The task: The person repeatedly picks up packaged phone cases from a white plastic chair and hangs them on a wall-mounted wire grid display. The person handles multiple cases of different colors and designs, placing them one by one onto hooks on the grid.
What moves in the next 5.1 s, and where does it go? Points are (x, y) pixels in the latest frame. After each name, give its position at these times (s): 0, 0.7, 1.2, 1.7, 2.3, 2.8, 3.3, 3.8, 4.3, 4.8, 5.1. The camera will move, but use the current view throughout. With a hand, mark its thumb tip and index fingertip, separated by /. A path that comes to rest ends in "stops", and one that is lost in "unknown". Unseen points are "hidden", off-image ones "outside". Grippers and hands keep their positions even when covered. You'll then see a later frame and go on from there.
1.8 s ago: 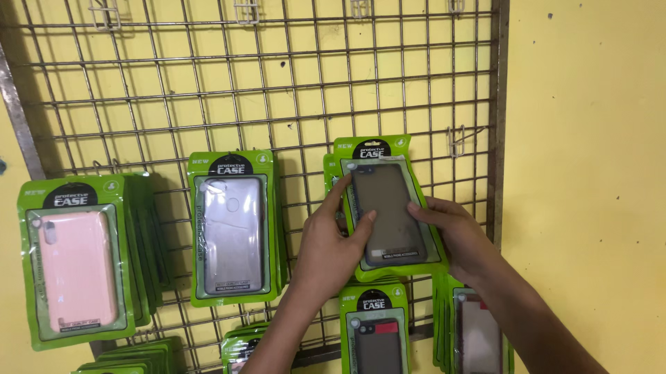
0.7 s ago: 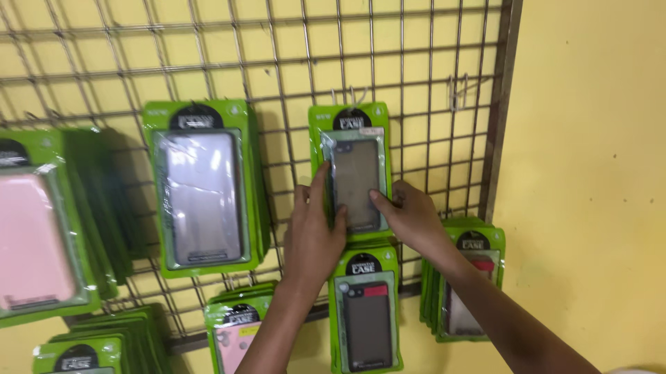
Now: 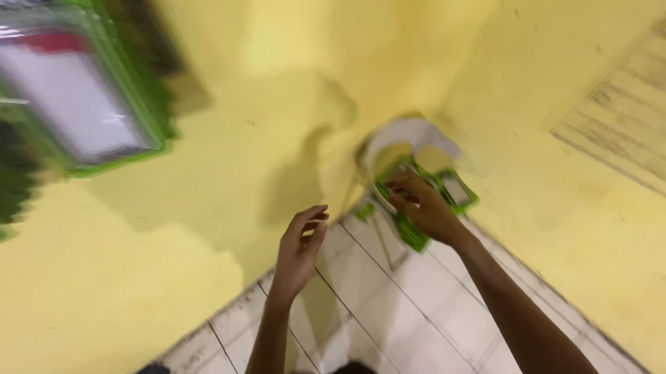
maroon phone case in green package: hidden (403, 189) (403, 189) (414, 187) (444, 163) (420, 165) (425, 165) (446, 170) (461, 175) (431, 168) (436, 168)
dark grey-brown wiping cloth: hidden (423, 201) (423, 201) (429, 198) (467, 109) (448, 137) (495, 134) (471, 136) (468, 115) (502, 149) (504, 160)
left hand: (323, 223)/(323, 207) (426, 207)/(420, 199) (419, 186)/(409, 167) (417, 188)/(404, 169) (464, 149)/(436, 146) (442, 161)/(441, 149) (443, 158)/(420, 152) (476, 154)/(456, 152) (460, 153)/(464, 140) (431, 159)/(444, 143) (436, 157)/(452, 142)
right hand: (392, 197)/(386, 184) (474, 200)/(472, 192) (444, 198)/(436, 178) (447, 192)/(436, 186) (478, 112)/(470, 96) (472, 146)/(456, 136) (503, 118)/(488, 129) (484, 136)/(473, 133) (472, 133)/(456, 115) (510, 174)/(488, 155) (517, 177)/(492, 166)

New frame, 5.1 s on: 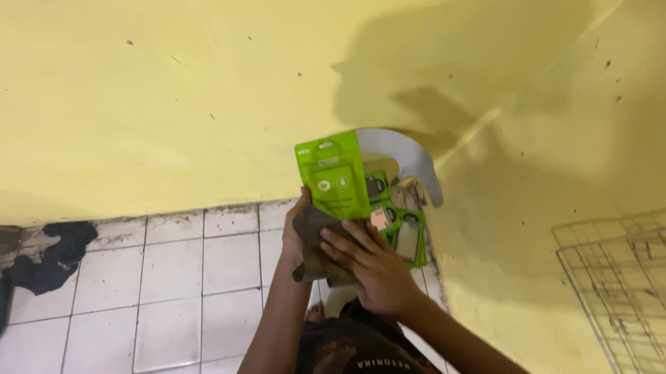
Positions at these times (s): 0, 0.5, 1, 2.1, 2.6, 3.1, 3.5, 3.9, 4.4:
maroon phone case in green package: (335, 199) (334, 221) (364, 229) (219, 252) (59, 269) outside outside hidden hidden
dark grey-brown wiping cloth: (323, 247) (408, 194) (377, 196) (379, 225) stops
left hand: (304, 186)/(336, 183) (310, 214)/(334, 213) (346, 224)/(363, 228) (219, 265)/(170, 252) (73, 285)/(28, 275) outside outside unknown
right hand: (354, 277)/(323, 242) (413, 201)/(414, 198) (383, 208)/(382, 194) (241, 220)/(235, 224) (84, 218)/(82, 222) outside outside unknown

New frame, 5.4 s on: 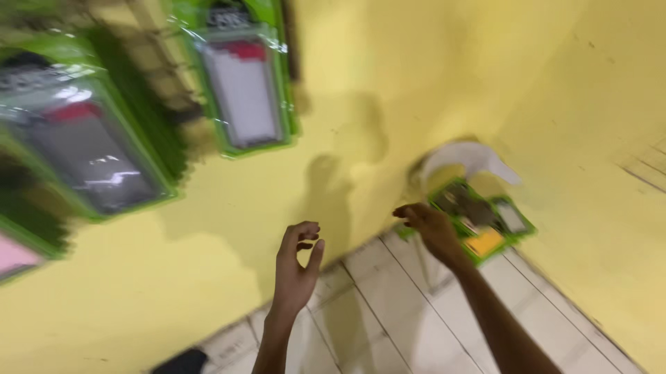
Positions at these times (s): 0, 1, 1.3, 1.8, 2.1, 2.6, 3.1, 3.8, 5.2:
pink ribbed phone case in green package: hidden hidden hidden hidden (487, 202) (482, 195) (520, 158) (483, 165) (521, 183)
dark grey-brown wiping cloth: (471, 210) (471, 210) (471, 210) (484, 187) (482, 178) (530, 154) (556, 110) (526, 177) (495, 157)
left hand: (321, 243)/(317, 229) (478, 221)/(472, 210) (487, 213)/(473, 198) (493, 211)/(469, 193) (490, 211)/(467, 195) (483, 207)/(469, 191) (523, 166)/(505, 163) (469, 181)/(486, 169) (500, 181)/(507, 171)
right hand: (408, 212)/(399, 210) (526, 229)/(524, 224) (507, 208)/(500, 191) (492, 203)/(477, 189) (491, 193)/(484, 188) (546, 163)/(530, 164) (547, 132)/(543, 111) (544, 205)/(523, 181) (503, 167)/(487, 143)

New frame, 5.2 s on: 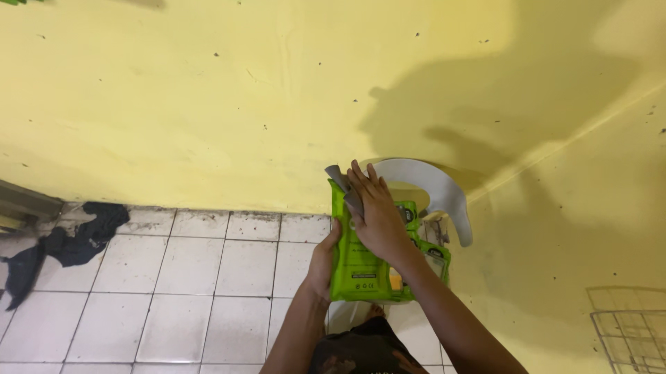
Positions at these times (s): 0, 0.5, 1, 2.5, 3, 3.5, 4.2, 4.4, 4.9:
pink ribbed phone case in green package: (360, 241) (354, 239) (335, 203) (362, 276) (232, 291) (59, 321) outside outside hidden
dark grey-brown wiping cloth: (348, 190) (350, 204) (356, 287) (409, 246) stops
left hand: (337, 221)/(368, 219) (332, 218)/(360, 209) (306, 196)/(334, 185) (340, 271)/(362, 264) (269, 333)/(225, 297) (21, 316)/(16, 306) outside outside unknown
right hand: (353, 208)/(350, 167) (359, 233)/(347, 197) (381, 303)/(368, 283) (391, 244)/(391, 234) (252, 278)/(250, 282) (87, 270)/(82, 276) outside outside unknown

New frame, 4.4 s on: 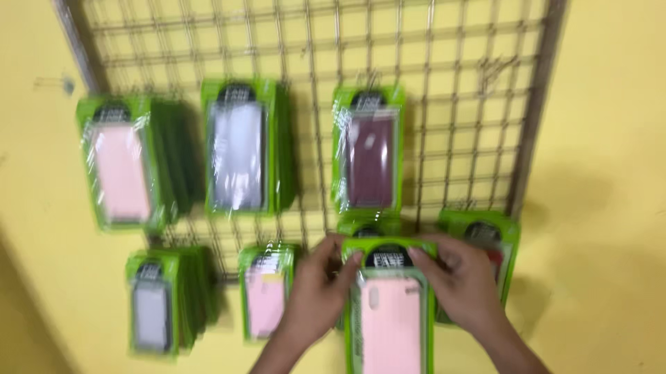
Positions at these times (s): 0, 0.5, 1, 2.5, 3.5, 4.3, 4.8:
pink ribbed phone case in green package: (390, 317) (372, 153) (380, 146) hidden hidden hidden hidden
left hand: (359, 258)/(354, 256) (343, 75)/(351, 68) (360, 91)/(351, 67) outside outside outside outside
right hand: (416, 256)/(417, 247) (389, 73)/(387, 59) (389, 92)/(390, 73) outside outside outside outside

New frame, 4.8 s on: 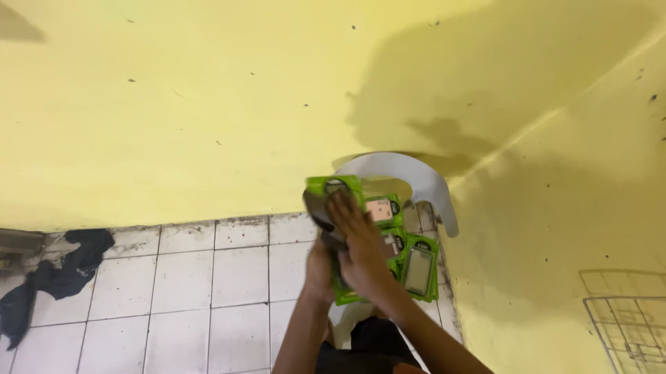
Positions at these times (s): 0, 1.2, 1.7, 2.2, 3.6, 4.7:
black Batman-style phone case in green package: (339, 237) (325, 279) (297, 223) (336, 227) (369, 255) outside
dark grey-brown wiping cloth: (325, 213) (322, 186) (280, 247) (320, 228) (381, 232) hidden
left hand: (324, 229)/(345, 217) (307, 247)/(347, 242) (267, 210)/(304, 197) (317, 230)/(334, 206) (347, 274)/(362, 261) outside
right hand: (338, 240)/(329, 197) (319, 216)/(325, 171) (289, 273)/(279, 233) (327, 253)/(324, 211) (385, 250)/(383, 223) outside/(12, 346)

